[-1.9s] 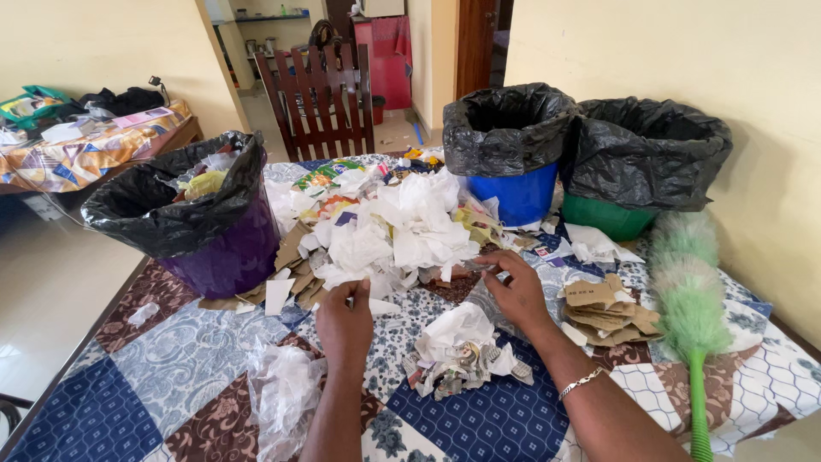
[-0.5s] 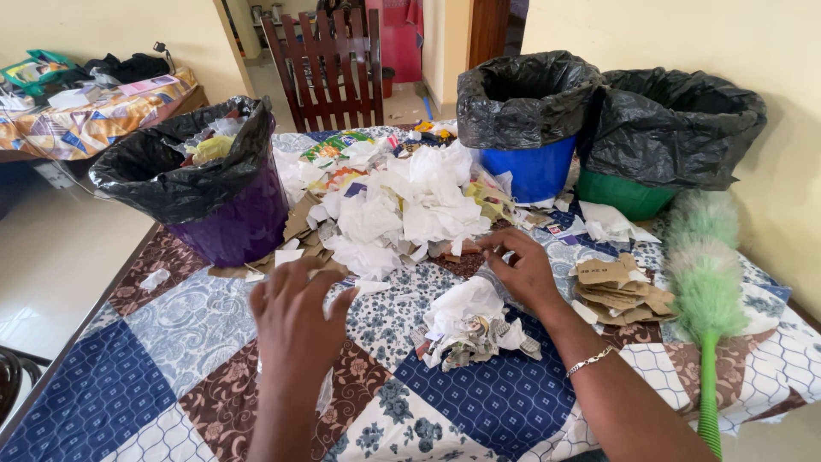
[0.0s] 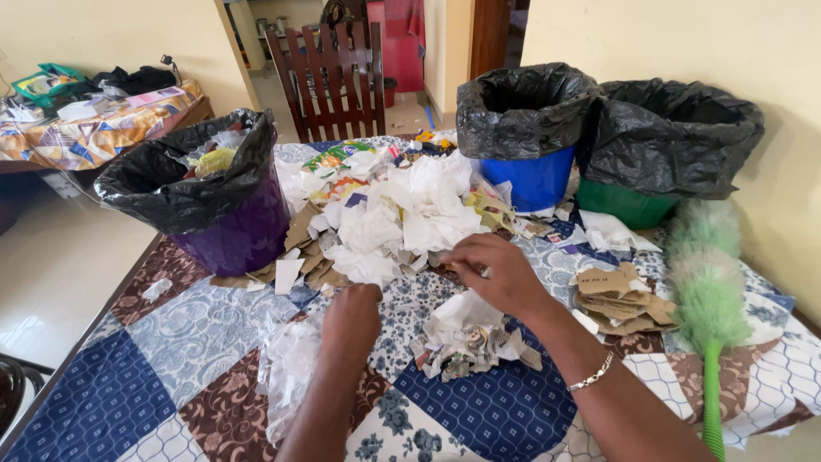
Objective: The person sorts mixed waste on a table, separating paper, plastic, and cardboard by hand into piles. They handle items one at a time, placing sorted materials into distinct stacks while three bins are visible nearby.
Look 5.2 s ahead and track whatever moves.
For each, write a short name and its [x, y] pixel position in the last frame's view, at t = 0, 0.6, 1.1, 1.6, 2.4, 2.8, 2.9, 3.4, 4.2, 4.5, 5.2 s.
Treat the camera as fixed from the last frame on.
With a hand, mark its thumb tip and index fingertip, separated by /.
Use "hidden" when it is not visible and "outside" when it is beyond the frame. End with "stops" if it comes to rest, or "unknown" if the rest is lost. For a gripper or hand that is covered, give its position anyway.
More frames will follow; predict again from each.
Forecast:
smooth white tissue sheet: [439, 226] [439, 226] [426, 227] [431, 239] [443, 232] [448, 209] [450, 205] [472, 194] [468, 205] [469, 207] [487, 283]
crumpled white tissue sheet: [368, 234] [368, 234] [368, 234] [378, 240] [368, 235] [334, 221] [333, 214] [310, 196] [338, 183] [361, 205] [396, 231]
left hand: [364, 302]/[377, 299] [375, 298]/[373, 301] [385, 282]/[387, 285] [381, 282]/[387, 284] [339, 232]/[342, 224] [290, 191]/[287, 191] [284, 184]/[281, 188] [286, 161]/[283, 162] [309, 141]/[308, 142] [332, 155]/[326, 159] [357, 194]/[360, 200]
right hand: [456, 269]/[445, 261] [414, 298]/[402, 295] [429, 254]/[428, 251] [433, 249]/[423, 239] [460, 211]/[452, 204] [473, 188]/[473, 185] [479, 181]/[478, 180] [493, 164]/[501, 165] [485, 175]/[480, 166] [484, 181]/[481, 173] [503, 248]/[494, 235]

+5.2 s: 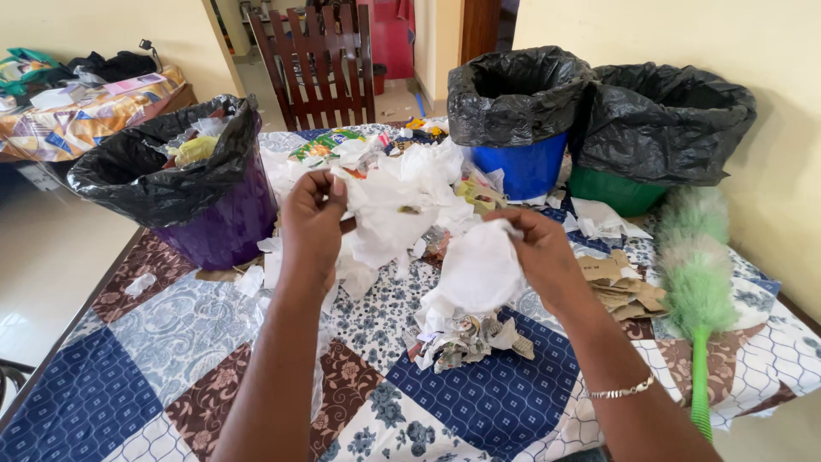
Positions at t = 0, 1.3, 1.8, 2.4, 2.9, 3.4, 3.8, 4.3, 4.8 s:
crumpled newspaper wad: [464, 340] [464, 340] [464, 340] [464, 340] [464, 340] [494, 352] stops
smooth white tissue sheet: [477, 271] [472, 362] [473, 372] [472, 368] [463, 361] [462, 348] [433, 370] stops
left hand: [343, 179]/[346, 185] [462, 306]/[464, 309] [471, 308]/[462, 312] [472, 310]/[461, 326] [464, 297]/[442, 276] [492, 383]/[473, 311] [470, 343]/[450, 276] [412, 237]/[401, 222] [410, 257]/[403, 239]
right hand: [494, 235]/[485, 222] [463, 347]/[467, 294] [493, 356]/[465, 304] [488, 353]/[471, 309] [481, 337]/[482, 283] [496, 311]/[496, 265] [491, 277]/[485, 245] [456, 241]/[449, 231] [453, 234]/[452, 222]

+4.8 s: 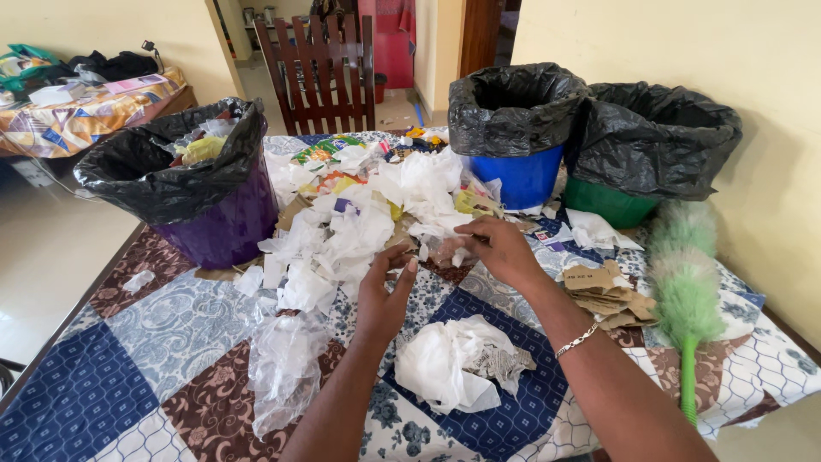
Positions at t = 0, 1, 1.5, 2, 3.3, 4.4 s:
thin white tissue piece: [444, 223] [452, 222] [441, 238] [435, 259] [464, 333] [448, 343]
left hand: [414, 264]/[406, 246] [415, 265]/[409, 251] [425, 274]/[395, 232] [429, 279]/[427, 268] [482, 344]/[481, 329] [401, 277]/[428, 282]
right hand: [456, 243]/[455, 232] [479, 222]/[474, 209] [470, 243]/[461, 232] [462, 254]/[451, 237] [491, 343]/[489, 332] [477, 242]/[469, 231]

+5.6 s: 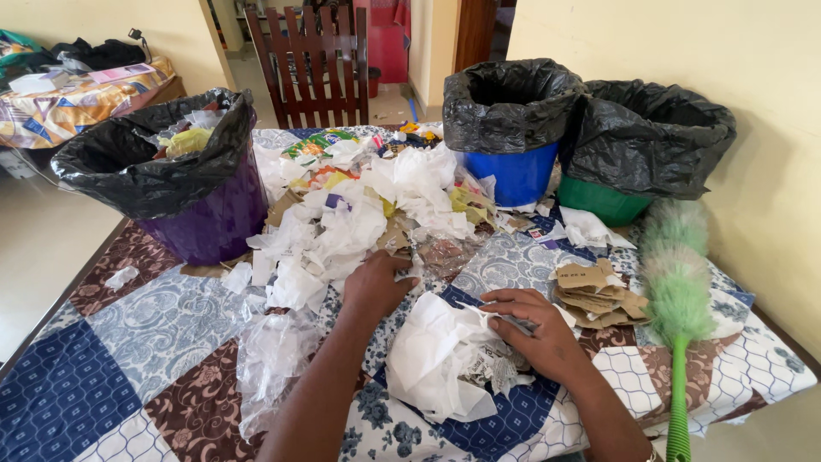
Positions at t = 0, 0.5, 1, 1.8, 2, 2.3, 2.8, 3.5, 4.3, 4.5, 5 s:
small white tissue scrap: [362, 228] [362, 228] [364, 231] [362, 229] [363, 230] [364, 228] [446, 331] [449, 336] [444, 345] stops
clear plastic wrapper: [443, 255] [443, 258] [434, 253] [404, 259] [404, 261] [403, 262] [404, 269] [398, 252] [392, 234] [307, 315] [324, 341]
left hand: [415, 283]/[408, 266] [398, 269]/[396, 269] [381, 259]/[376, 265] [353, 251]/[352, 243] [360, 253]/[369, 241] [344, 242]/[348, 221] [433, 309]/[449, 296] [456, 318]/[455, 307] [372, 246]/[370, 238] [295, 303]/[300, 296] [301, 319]/[290, 315]

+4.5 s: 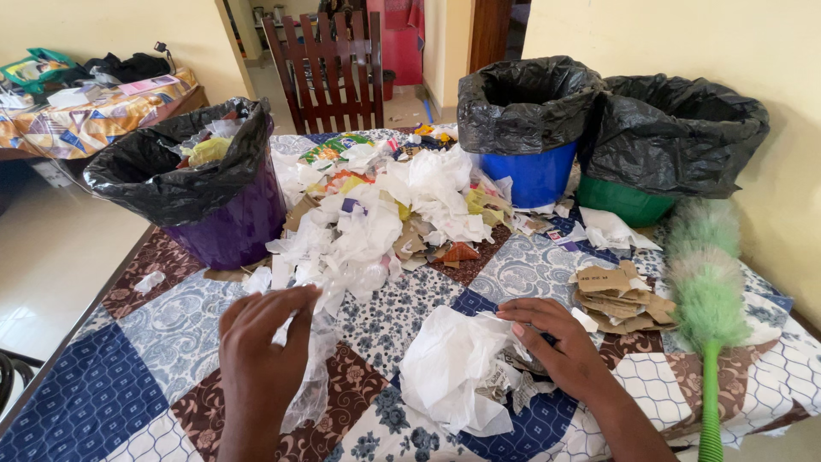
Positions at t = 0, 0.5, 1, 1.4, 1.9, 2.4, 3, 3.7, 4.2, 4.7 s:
clear plastic wrapper: [323, 316] [340, 340] [340, 340] [340, 340] hidden hidden hidden hidden hidden hidden
wrinkled white tissue: [314, 271] [314, 271] [327, 272] [337, 246] [445, 255] [479, 281] [473, 343] [474, 344] [460, 337] [460, 337]
white paper scraps: hidden hidden hidden hidden [257, 284] [257, 284] [257, 284] [257, 284] [257, 284] [274, 288]
left hand: [311, 304]/[316, 296] [317, 319]/[307, 315] [318, 270]/[317, 259] [308, 235]/[310, 233] [422, 256]/[423, 243] [460, 281]/[460, 264] [451, 335]/[452, 324] [476, 367]/[457, 337] [398, 292]/[390, 282] [291, 306]/[287, 292]
right hand: [517, 328]/[502, 317] [517, 328]/[502, 316] [517, 330]/[504, 318] [513, 332]/[501, 320] [513, 332]/[503, 320] [491, 292]/[490, 258] [514, 351]/[497, 331] [492, 356]/[492, 341] [508, 336]/[500, 325] [513, 332]/[503, 323]

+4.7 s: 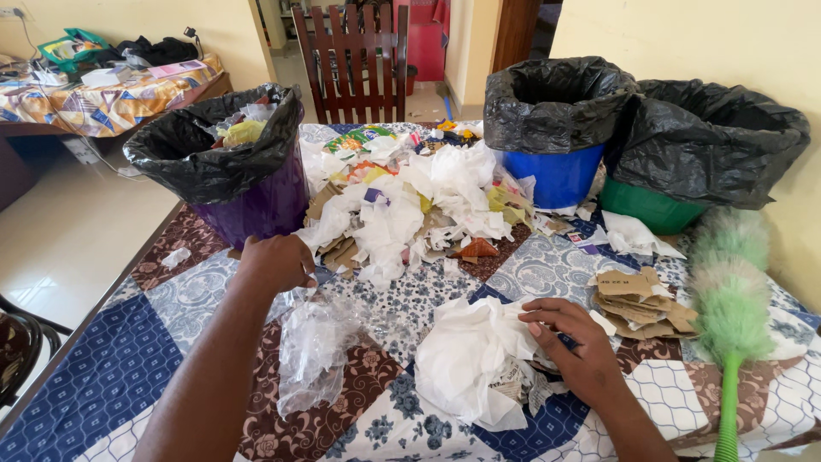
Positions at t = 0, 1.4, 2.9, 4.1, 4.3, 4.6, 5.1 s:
white paper scraps: [298, 271] [284, 294] [472, 317] [514, 311] stops
left hand: [311, 290]/[308, 275] [283, 266]/[286, 263] [451, 322]/[448, 310] [324, 268]/[308, 255] [312, 283]/[306, 271] [294, 280]/[294, 273] [372, 341]/[353, 315]
right hand: [534, 329]/[524, 319] [531, 330]/[520, 323] [469, 339]/[467, 297] [546, 330]/[539, 317] [550, 331]/[542, 320] [562, 326]/[553, 314] [553, 329]/[545, 313]

